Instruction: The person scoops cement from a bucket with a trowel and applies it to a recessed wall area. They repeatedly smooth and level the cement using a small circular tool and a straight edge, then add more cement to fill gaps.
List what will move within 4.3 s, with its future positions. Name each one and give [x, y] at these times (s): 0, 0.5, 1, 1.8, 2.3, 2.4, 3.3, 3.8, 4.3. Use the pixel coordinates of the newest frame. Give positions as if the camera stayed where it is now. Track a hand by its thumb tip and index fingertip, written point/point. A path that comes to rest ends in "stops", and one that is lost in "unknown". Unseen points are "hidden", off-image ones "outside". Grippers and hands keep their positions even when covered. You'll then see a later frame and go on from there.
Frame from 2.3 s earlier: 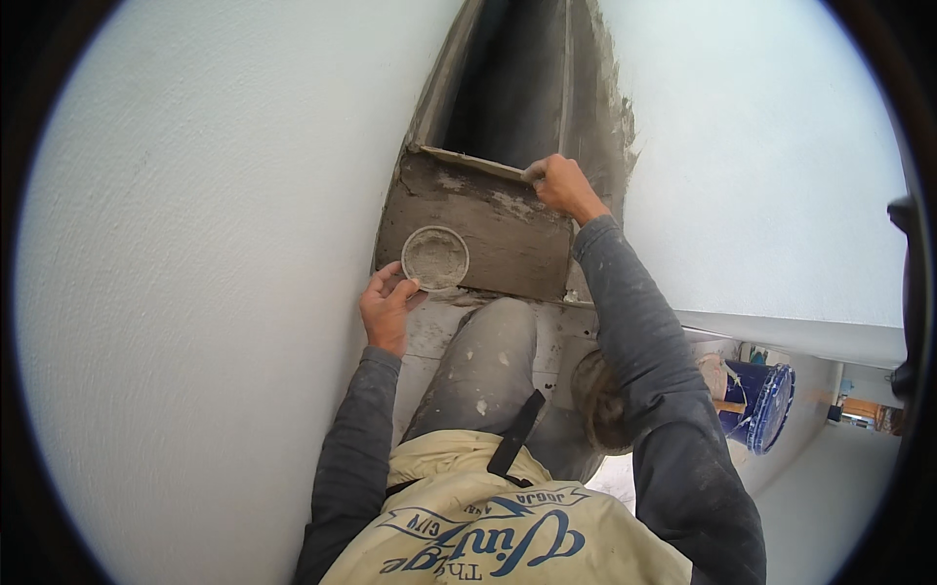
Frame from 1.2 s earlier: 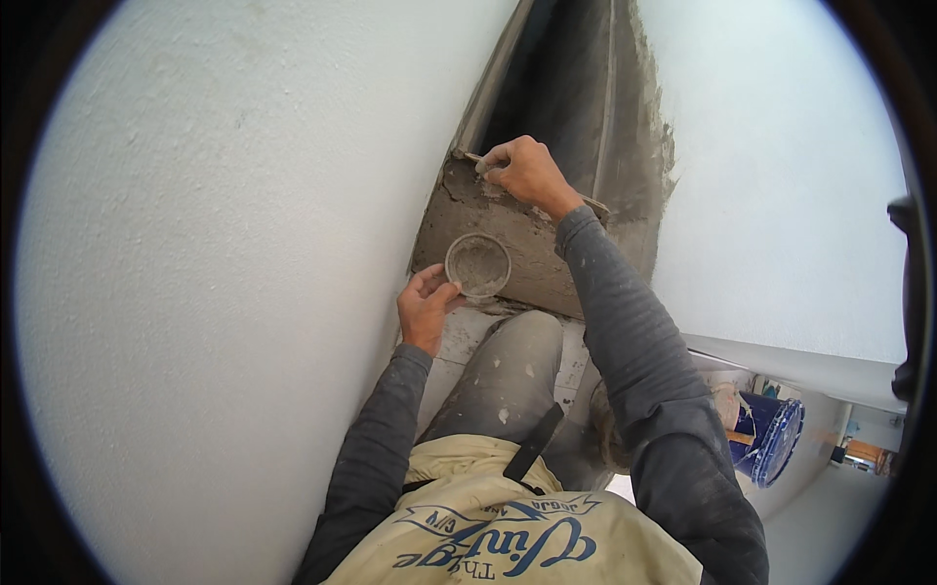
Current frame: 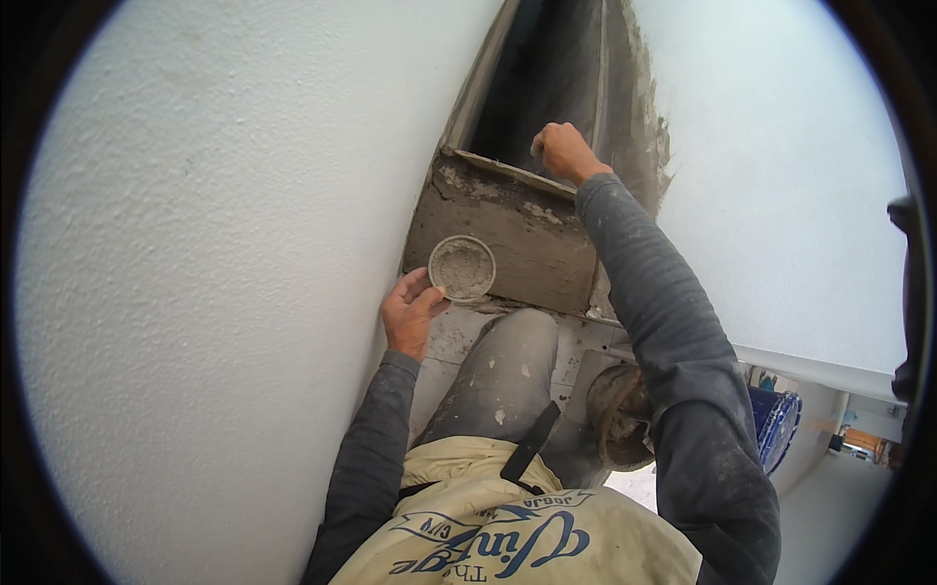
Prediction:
right hand: [547, 153]/[534, 151] [543, 168]/[528, 165] [585, 181]/[587, 181] [602, 175]/[603, 173] [592, 175]/[581, 170] [585, 171]/[570, 164] [467, 282]/[461, 275] [513, 184]/[504, 176] [543, 156]/[527, 151]

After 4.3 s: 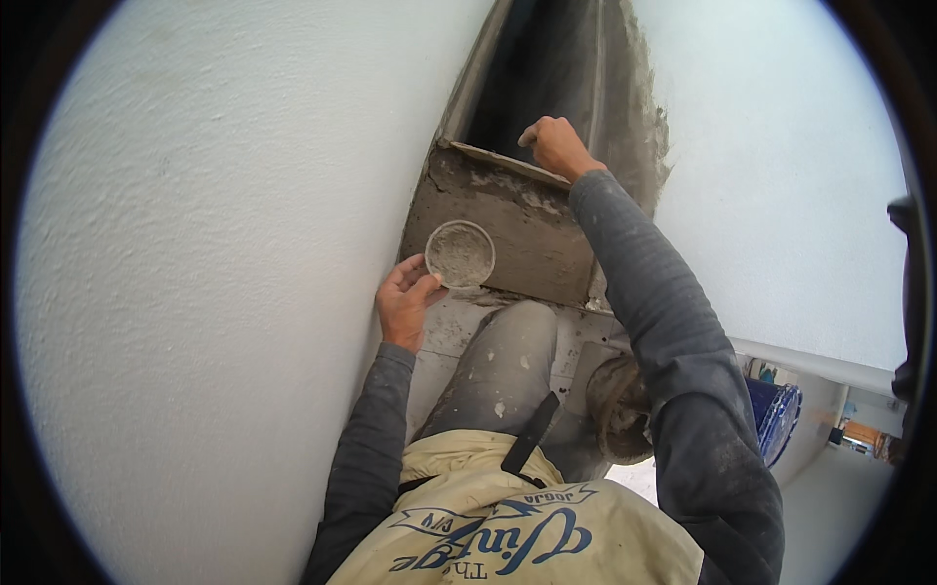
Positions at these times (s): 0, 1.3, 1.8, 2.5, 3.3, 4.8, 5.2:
right hand: [540, 147]/[523, 142] [586, 187]/[585, 186] [536, 166]/[519, 162] [483, 127]/[464, 119] [473, 271]/[471, 270] [564, 166]/[551, 165] [599, 175]/[600, 171]

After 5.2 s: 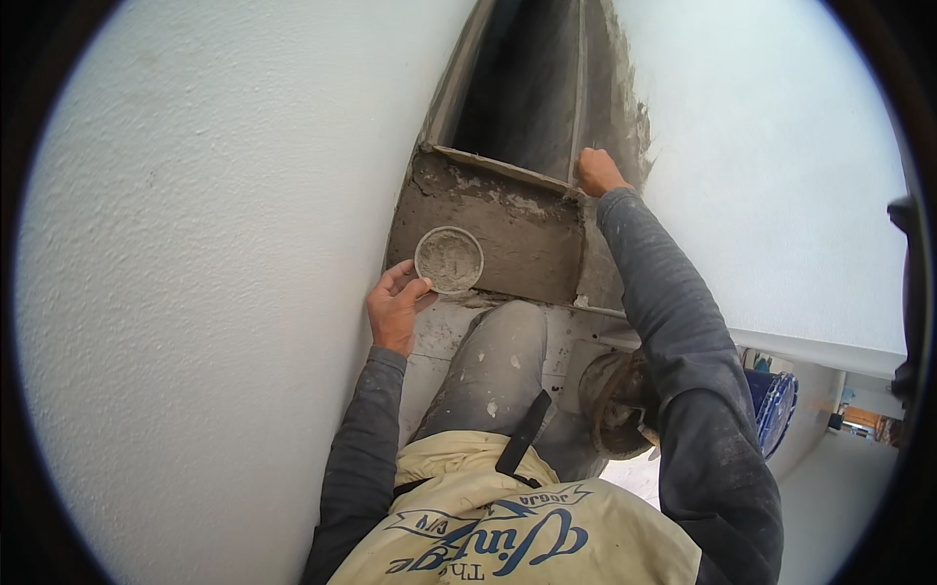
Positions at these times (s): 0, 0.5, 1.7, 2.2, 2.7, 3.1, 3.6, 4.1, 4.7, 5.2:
small round cup of cement powder: [448, 260] [449, 260] [450, 282] [495, 269] [613, 453] [628, 495] [629, 496] [637, 504] [666, 503] [662, 463]
flat rectangular plastering float: [698, 413] [698, 413] [698, 413] [698, 413] [698, 413] [698, 413] [694, 420] [773, 430] [780, 419] [782, 414]
left hand: [424, 280]/[414, 263] [424, 280]/[415, 264] [425, 300]/[416, 283] [464, 277]/[463, 254] [599, 441]/[613, 420] [672, 430]/[676, 407] [692, 418]/[693, 398] [767, 424]/[768, 405] [783, 424]/[786, 410] [665, 453]/[666, 432]
right hand: [583, 173]/[583, 169] [552, 179]/[541, 177] [538, 177]/[546, 172] [543, 261]/[546, 245] [628, 479]/[629, 452] [631, 516]/[633, 503] [627, 517]/[629, 507] [634, 524]/[637, 515] [663, 524]/[664, 516] [676, 480]/[673, 457]

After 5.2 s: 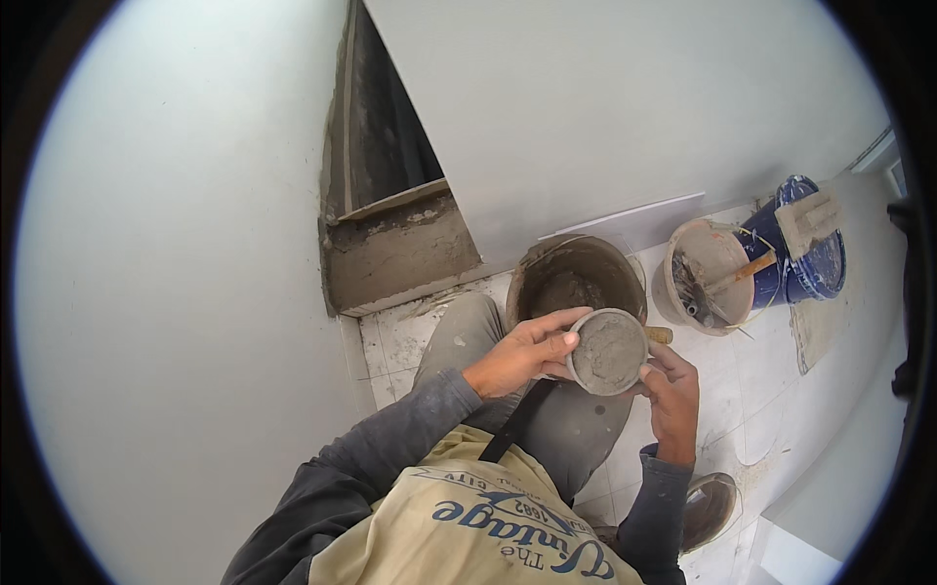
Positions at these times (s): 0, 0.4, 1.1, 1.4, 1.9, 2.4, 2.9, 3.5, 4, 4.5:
small round cup of cement powder: [606, 351] [415, 278] [371, 244] [363, 249] [364, 272] [364, 274] [365, 277] [367, 277] [371, 277] [390, 287]
left hand: [574, 332]/[589, 314] [386, 285]/[397, 266] [355, 254]/[363, 244] [342, 263]/[349, 253] [341, 285]/[347, 275] [340, 287]/[347, 277] [341, 289]/[348, 279] [344, 290]/[350, 279] [348, 290]/[354, 280] [363, 288]/[379, 276]
right hand: [645, 365]/[637, 341] [436, 273]/[433, 247] [370, 246]/[365, 243] [339, 213]/[334, 210] [396, 177]/[391, 185] [437, 172]/[439, 171] [356, 190]/[349, 195] [372, 194]/[366, 200] [388, 154]/[390, 151] [430, 278]/[438, 261]

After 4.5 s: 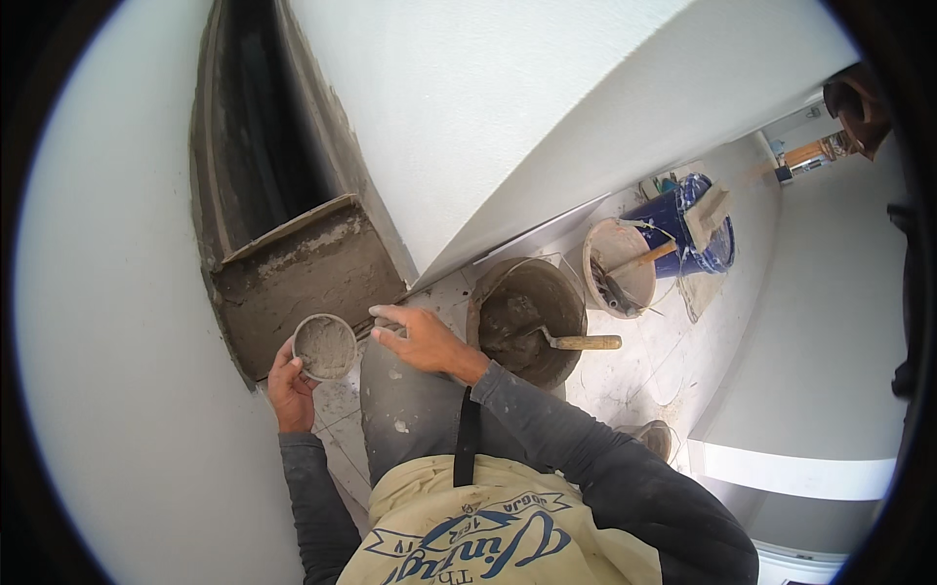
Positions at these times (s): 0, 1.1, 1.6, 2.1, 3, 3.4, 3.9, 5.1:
small round cup of cement powder: [324, 347] [565, 359] [574, 362] [591, 366] stops
pointed trowel with wooden handle: [548, 336] [548, 336] [547, 332] [572, 321] [550, 366] [469, 374] [276, 251] [292, 315]
left hand: [298, 359]/[303, 335] [404, 367]/[397, 358] [434, 347]/[428, 333] [470, 354]/[462, 339] [384, 362]/[378, 352] [348, 412]/[312, 394] [379, 412]/[325, 397] [377, 415]/[323, 398]
right hand: [378, 332]/[375, 307] [570, 374]/[566, 370] [578, 337]/[578, 329] [583, 338]/[589, 339] [579, 368]/[574, 381] [516, 362]/[507, 371] [303, 268]/[298, 258] [309, 320]/[317, 320]

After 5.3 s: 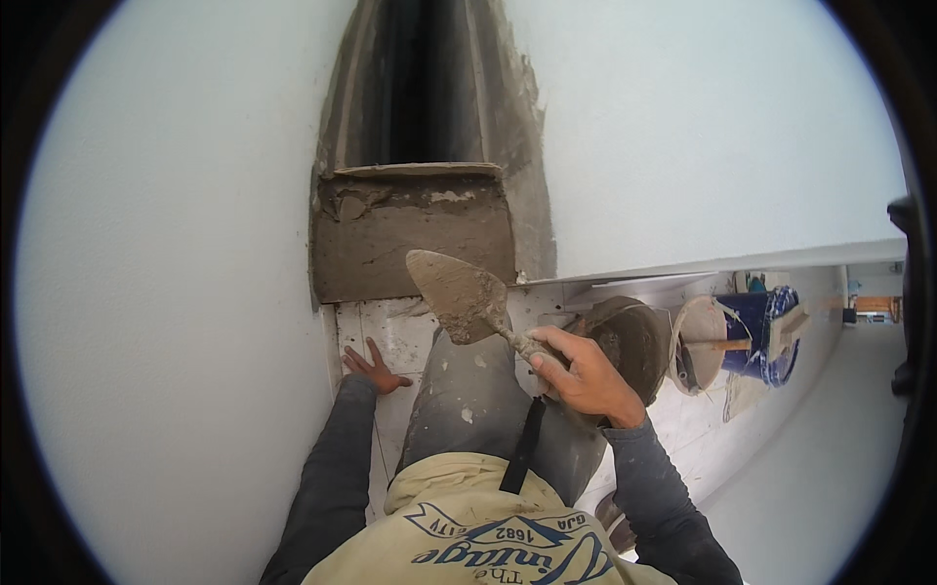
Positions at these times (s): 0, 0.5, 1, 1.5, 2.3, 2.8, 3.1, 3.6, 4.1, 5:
pointed trowel with wooden handle: [489, 319] [642, 352] [602, 393] [602, 408] [453, 254] [415, 189] [376, 206] [379, 201] [363, 229] [410, 230]
left hand: [408, 380]/[366, 341] [568, 337]/[562, 314] [592, 367]/[604, 341] [577, 348]/[585, 325] [404, 374]/[369, 338] [409, 382]/[375, 341] stops
right hand: [536, 355]/[529, 341] [650, 370]/[649, 373] [606, 411]/[606, 409] [622, 431]/[611, 428] [484, 268]/[475, 256] [426, 232]/[423, 211] [385, 243]/[386, 227] [392, 224]/[390, 217] [379, 241]/[380, 239] [446, 273]/[446, 256]

